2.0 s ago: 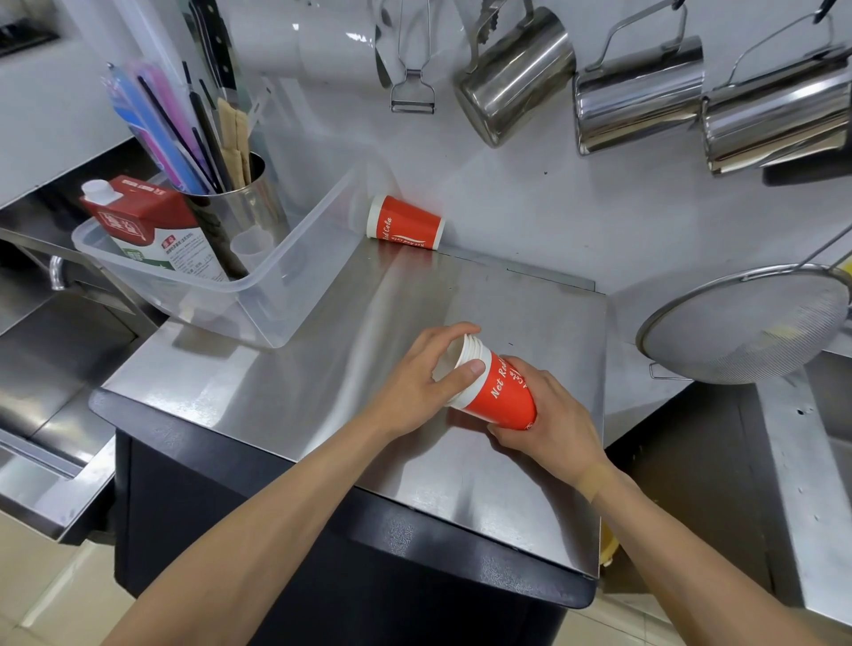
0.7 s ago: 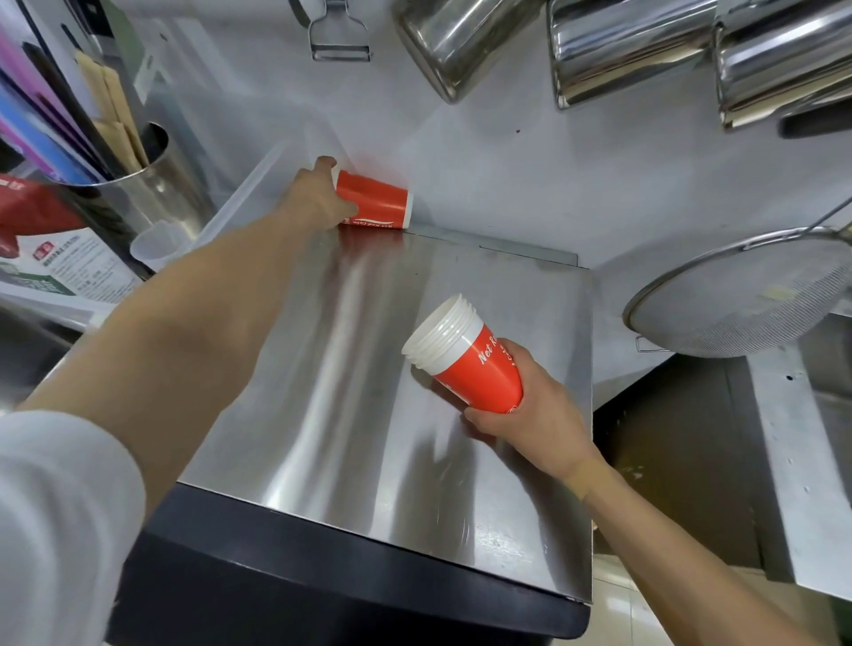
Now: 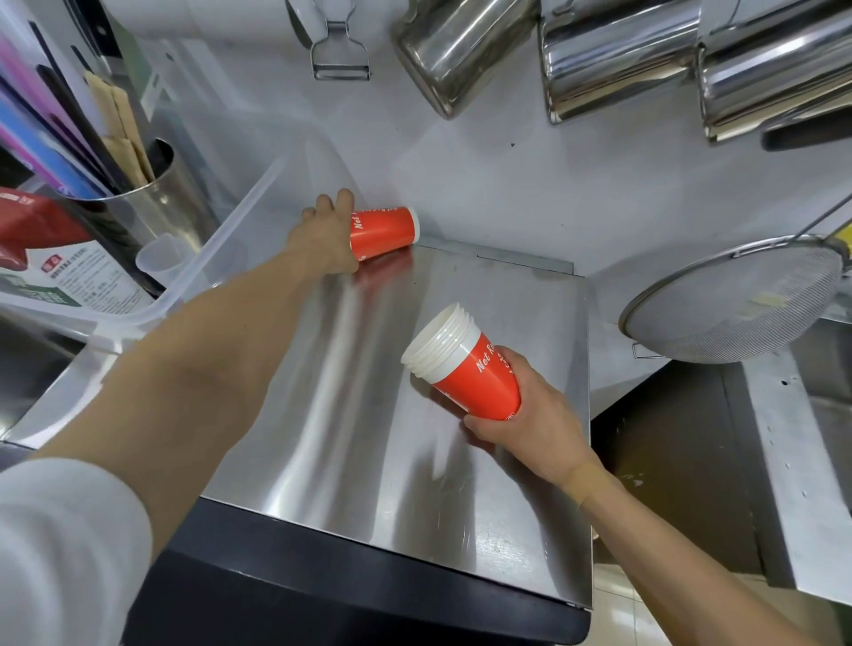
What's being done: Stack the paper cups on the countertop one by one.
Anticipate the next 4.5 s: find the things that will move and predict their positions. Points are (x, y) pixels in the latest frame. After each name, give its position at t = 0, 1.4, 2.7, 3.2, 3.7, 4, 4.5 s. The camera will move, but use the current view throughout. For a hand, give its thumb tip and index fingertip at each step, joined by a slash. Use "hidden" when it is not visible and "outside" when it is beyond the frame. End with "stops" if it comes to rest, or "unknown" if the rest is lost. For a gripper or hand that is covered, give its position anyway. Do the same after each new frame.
stack of red paper cups: (465, 365) (470, 399) (461, 420) (461, 418) (462, 419) (459, 418) (426, 416)
red paper cup: (377, 233) (335, 395) (398, 419) hidden hidden hidden hidden
left hand: (348, 268)/(341, 214) (270, 341)/(293, 325) (407, 387)/(412, 356) (417, 394)/(421, 357) (418, 396)/(425, 358) (428, 398)/(427, 357) (422, 444)/(359, 354)
right hand: (459, 422)/(492, 349) (465, 452)/(492, 373) (458, 463)/(479, 380) (460, 465)/(480, 380) (459, 464)/(479, 379) (459, 463)/(478, 378) (409, 494)/(449, 380)

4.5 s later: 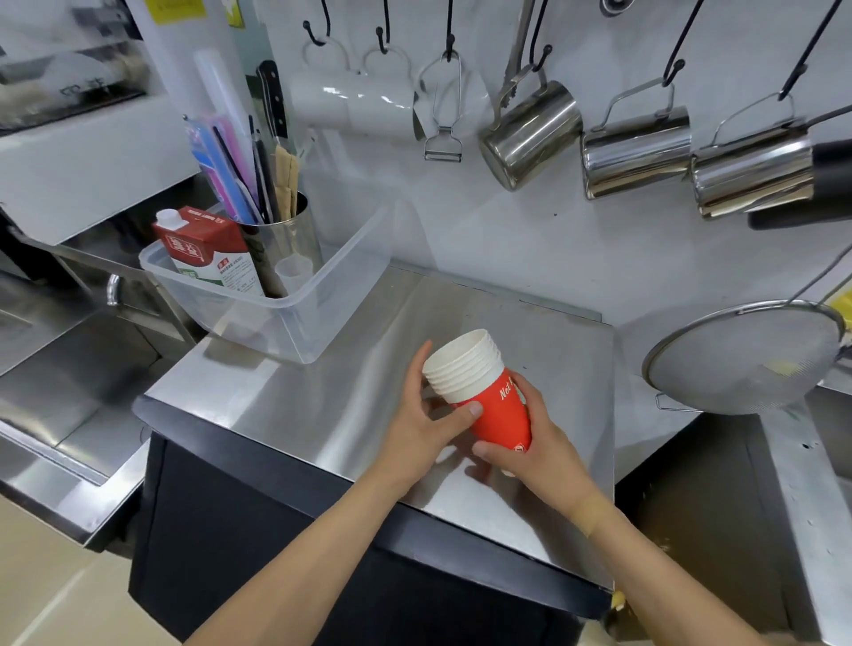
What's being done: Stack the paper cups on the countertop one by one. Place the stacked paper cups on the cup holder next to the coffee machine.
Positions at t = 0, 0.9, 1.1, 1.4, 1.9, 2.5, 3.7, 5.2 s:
stack of red paper cups: (485, 393) (411, 581) (455, 623) outside outside hidden outside hidden
left hand: (481, 412)/(436, 345) (400, 527)/(394, 448) (444, 558)/(443, 471) outside/(612, 581) outside unknown
right hand: (469, 447)/(503, 370) (431, 532)/(456, 468) (488, 587)/(508, 504) outside/(691, 642) outside unknown

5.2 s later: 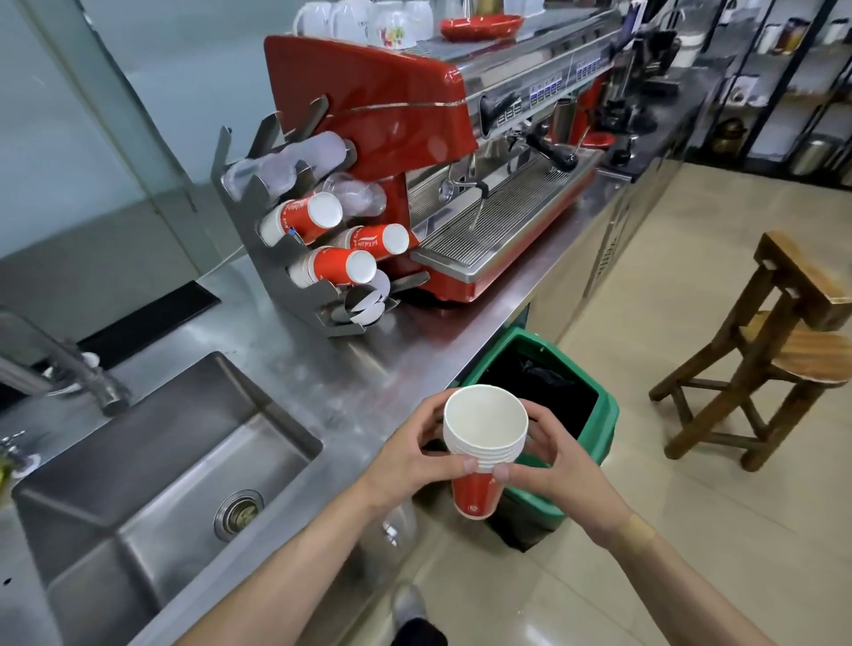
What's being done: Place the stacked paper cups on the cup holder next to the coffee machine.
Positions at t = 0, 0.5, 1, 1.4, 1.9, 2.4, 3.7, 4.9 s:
stack of red paper cups: (482, 452) (443, 371) (406, 335) (394, 323) (392, 297) (377, 273) (352, 254) (348, 258)
left hand: (474, 462)/(461, 399) (438, 374)/(427, 332) (395, 326)/(384, 309) (377, 307)/(364, 300) (364, 276)/(358, 294) (353, 278)/(343, 273) (377, 276)/(346, 252) (366, 273)/(337, 254)
right hand: (488, 474)/(500, 403) (449, 376)/(456, 333) (408, 320)/(412, 297) (391, 294)/(385, 285) (391, 281)/(381, 264) (385, 273)/(374, 244) (366, 249)/(353, 236) (361, 270)/(344, 240)

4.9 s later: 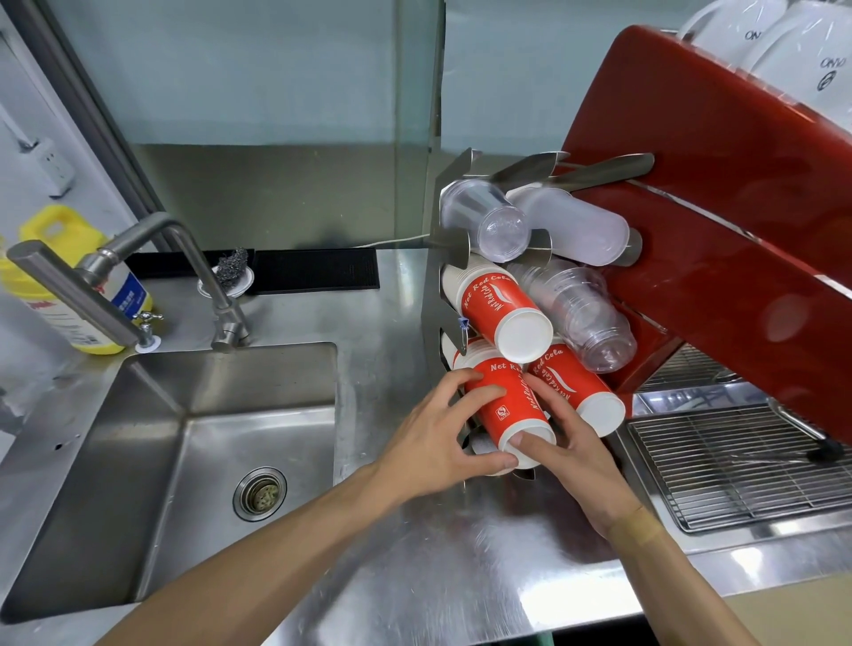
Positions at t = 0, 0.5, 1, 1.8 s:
left hand: (515, 458)/(500, 388) (510, 451)/(497, 383) (506, 449)/(494, 381) (501, 444)/(490, 377)
right hand: (513, 440)/(523, 378) (508, 433)/(518, 373) (504, 429)/(516, 370) (498, 423)/(510, 368)

